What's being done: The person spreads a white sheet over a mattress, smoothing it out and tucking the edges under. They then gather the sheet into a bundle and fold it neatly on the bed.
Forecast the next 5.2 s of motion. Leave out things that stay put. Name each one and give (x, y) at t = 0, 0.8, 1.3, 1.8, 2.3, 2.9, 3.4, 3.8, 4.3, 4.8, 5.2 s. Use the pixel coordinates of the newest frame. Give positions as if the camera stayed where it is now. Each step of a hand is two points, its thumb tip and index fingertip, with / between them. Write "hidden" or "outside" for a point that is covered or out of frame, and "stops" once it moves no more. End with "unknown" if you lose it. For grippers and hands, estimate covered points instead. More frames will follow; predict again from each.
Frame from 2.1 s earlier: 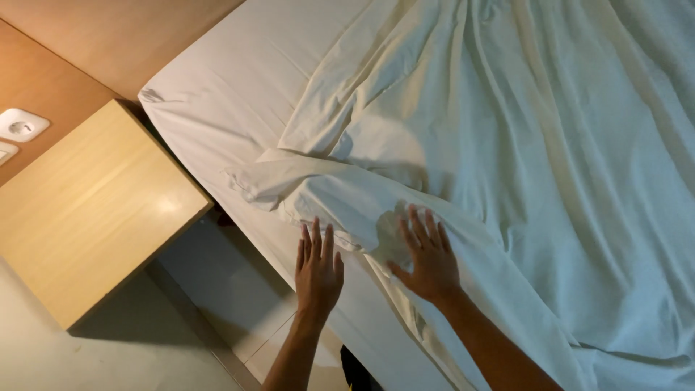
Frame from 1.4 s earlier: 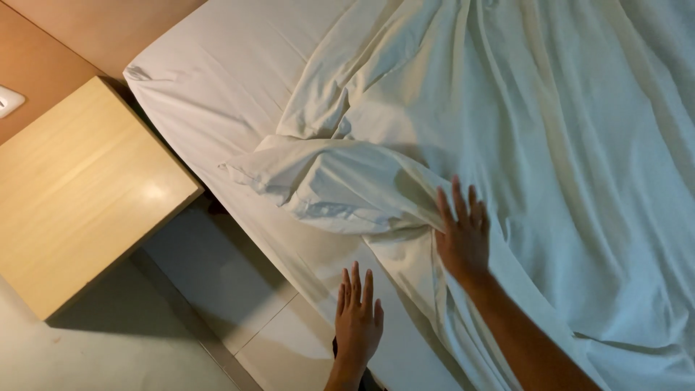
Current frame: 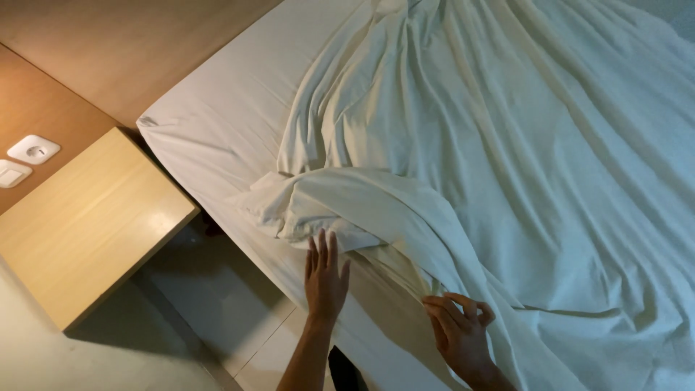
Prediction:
white flat sheet: (516, 190) (530, 192) (502, 200) (497, 199) (483, 175) (455, 174) (447, 180) (442, 172) (444, 174) (455, 186) (474, 187)
left hand: (350, 262)/(333, 233) (392, 217)/(397, 208) (341, 278)/(324, 254) (328, 283)/(331, 269) (325, 291)/(324, 281) (334, 305)/(333, 299) (317, 315)/(304, 298) (321, 312)/(321, 302) (350, 312)/(344, 304) (332, 311)/(335, 303) (349, 315)/(351, 307)
right hand: (429, 314)/(427, 306) (393, 259)/(411, 217) (387, 280)/(382, 249) (354, 300)/(350, 270) (346, 280)/(351, 277) (332, 288)/(336, 285) (355, 314)/(357, 310) (328, 307)/(326, 304) (362, 306)/(363, 300) (368, 314)/(367, 308) (356, 319)/(354, 294)

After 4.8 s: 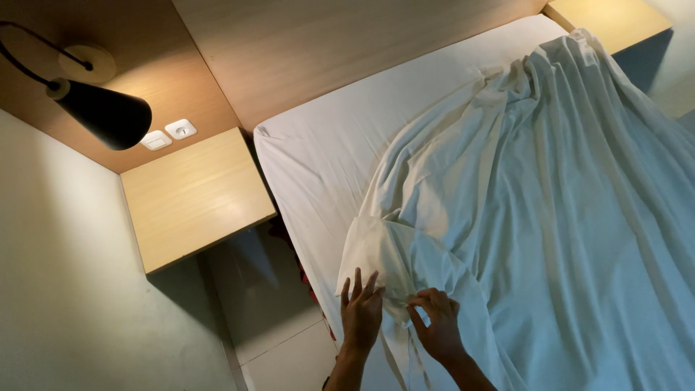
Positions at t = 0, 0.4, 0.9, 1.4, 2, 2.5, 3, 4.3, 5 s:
white flat sheet: (532, 234) (551, 240) (554, 224) (554, 226) (550, 237) (566, 248) (568, 243) (548, 254) (532, 245)
left hand: (379, 295)/(383, 290) (397, 303)/(400, 297) (384, 294)/(386, 292) (400, 317)/(395, 289) (394, 298)/(392, 279) (404, 312)/(398, 290) (418, 317)/(423, 307) (380, 288)/(375, 275) (397, 271)/(401, 267)
right hand: (410, 311)/(411, 305) (398, 309)/(404, 289) (411, 311)/(414, 286) (437, 298)/(435, 275) (444, 305)/(445, 291) (430, 319)/(425, 303) (430, 317)/(428, 304) (428, 293)/(431, 293) (399, 278)/(404, 269)

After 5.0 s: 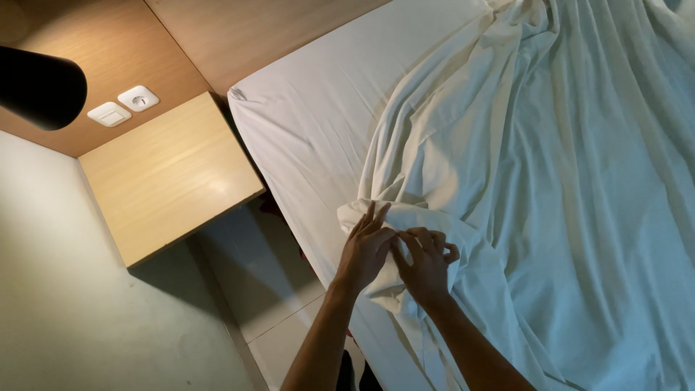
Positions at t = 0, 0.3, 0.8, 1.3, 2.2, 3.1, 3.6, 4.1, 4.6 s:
white flat sheet: (548, 195) (533, 185) (529, 182) (596, 171) (647, 176) (648, 198) (620, 193) (594, 180) (586, 179)
left hand: (391, 241)/(395, 236) (361, 269)/(341, 252) (364, 263)/(359, 264) (398, 265)/(394, 263) (415, 260)/(417, 241) (405, 255)/(407, 240) (401, 262)/(401, 258) (397, 271)/(397, 279) (376, 246)/(350, 222)
right hand: (394, 248)/(399, 237) (412, 235)/(415, 232) (403, 234)/(407, 229) (419, 236)/(425, 228) (425, 257)/(432, 235) (444, 252)/(459, 234) (420, 256)/(413, 242) (406, 257)/(403, 245) (428, 300)/(427, 288)

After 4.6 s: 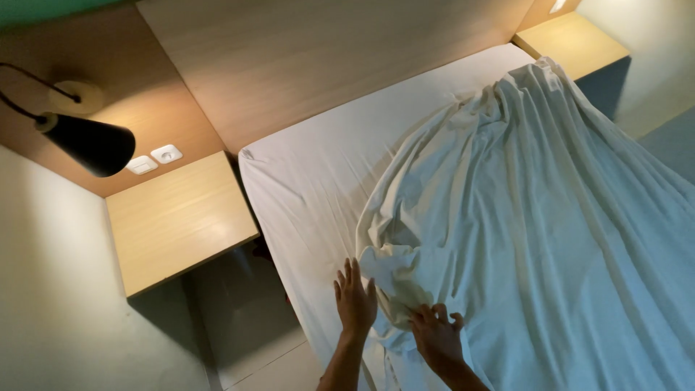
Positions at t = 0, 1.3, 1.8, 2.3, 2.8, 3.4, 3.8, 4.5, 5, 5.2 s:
white flat sheet: (527, 234) (541, 251) (523, 242) (515, 240) (505, 237) (515, 254) (538, 275) (575, 341) (543, 358) (533, 355)
left hand: (372, 280)/(353, 260) (374, 306)/(373, 290) (372, 309)/(374, 311) (371, 315)/(359, 298) (358, 312)/(360, 311) (356, 366)/(357, 364) (369, 365)/(367, 350) outside/(378, 379) outside/(374, 385) outside/(373, 386)
right hand: (414, 329)/(413, 319) (447, 275)/(449, 274) (385, 318)/(379, 303) (402, 294)/(396, 289) (380, 323)/(372, 305) (381, 367)/(374, 353) (381, 385)/(372, 363) outside outside outside

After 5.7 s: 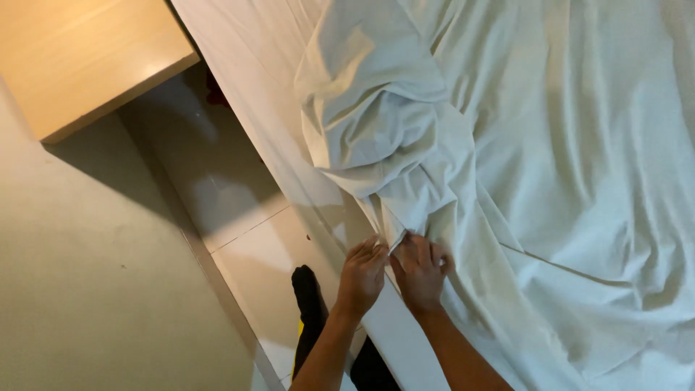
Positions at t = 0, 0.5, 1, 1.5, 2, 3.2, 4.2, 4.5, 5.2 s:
white flat sheet: (521, 163) (576, 149) (598, 192) (599, 225) (618, 207) (685, 186) (676, 211) outside outside
left hand: (383, 259)/(387, 249) (416, 301)/(421, 287) (407, 311)/(405, 288) (423, 358)/(424, 339) (475, 323)/(486, 295) (548, 303)/(536, 278) (567, 377)/(577, 366) outside outside
right hand: (393, 254)/(401, 245) (435, 303)/(444, 287) (457, 340)/(474, 309) (482, 310)/(498, 280) (529, 304)/(520, 286) (576, 314)/(602, 281) (578, 366)/(564, 350) outside/(570, 381) outside

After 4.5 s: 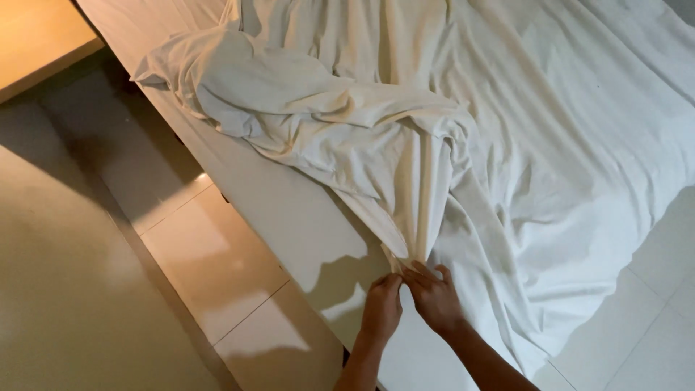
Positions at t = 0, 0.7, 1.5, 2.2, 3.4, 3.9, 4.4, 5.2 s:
white flat sheet: (445, 114) (490, 144) (549, 199) (547, 227) (635, 268) stops
left hand: (396, 289)/(402, 281) (401, 332)/(397, 310) (482, 330)/(470, 299) (491, 386)/(499, 368) (432, 366)/(427, 331) (416, 322)/(407, 287) (411, 311)/(402, 278) (469, 322)/(465, 287)
right hand: (418, 286)/(404, 275) (444, 356)/(446, 327) (515, 348)/(508, 341) outside (552, 339)/(562, 323) unknown

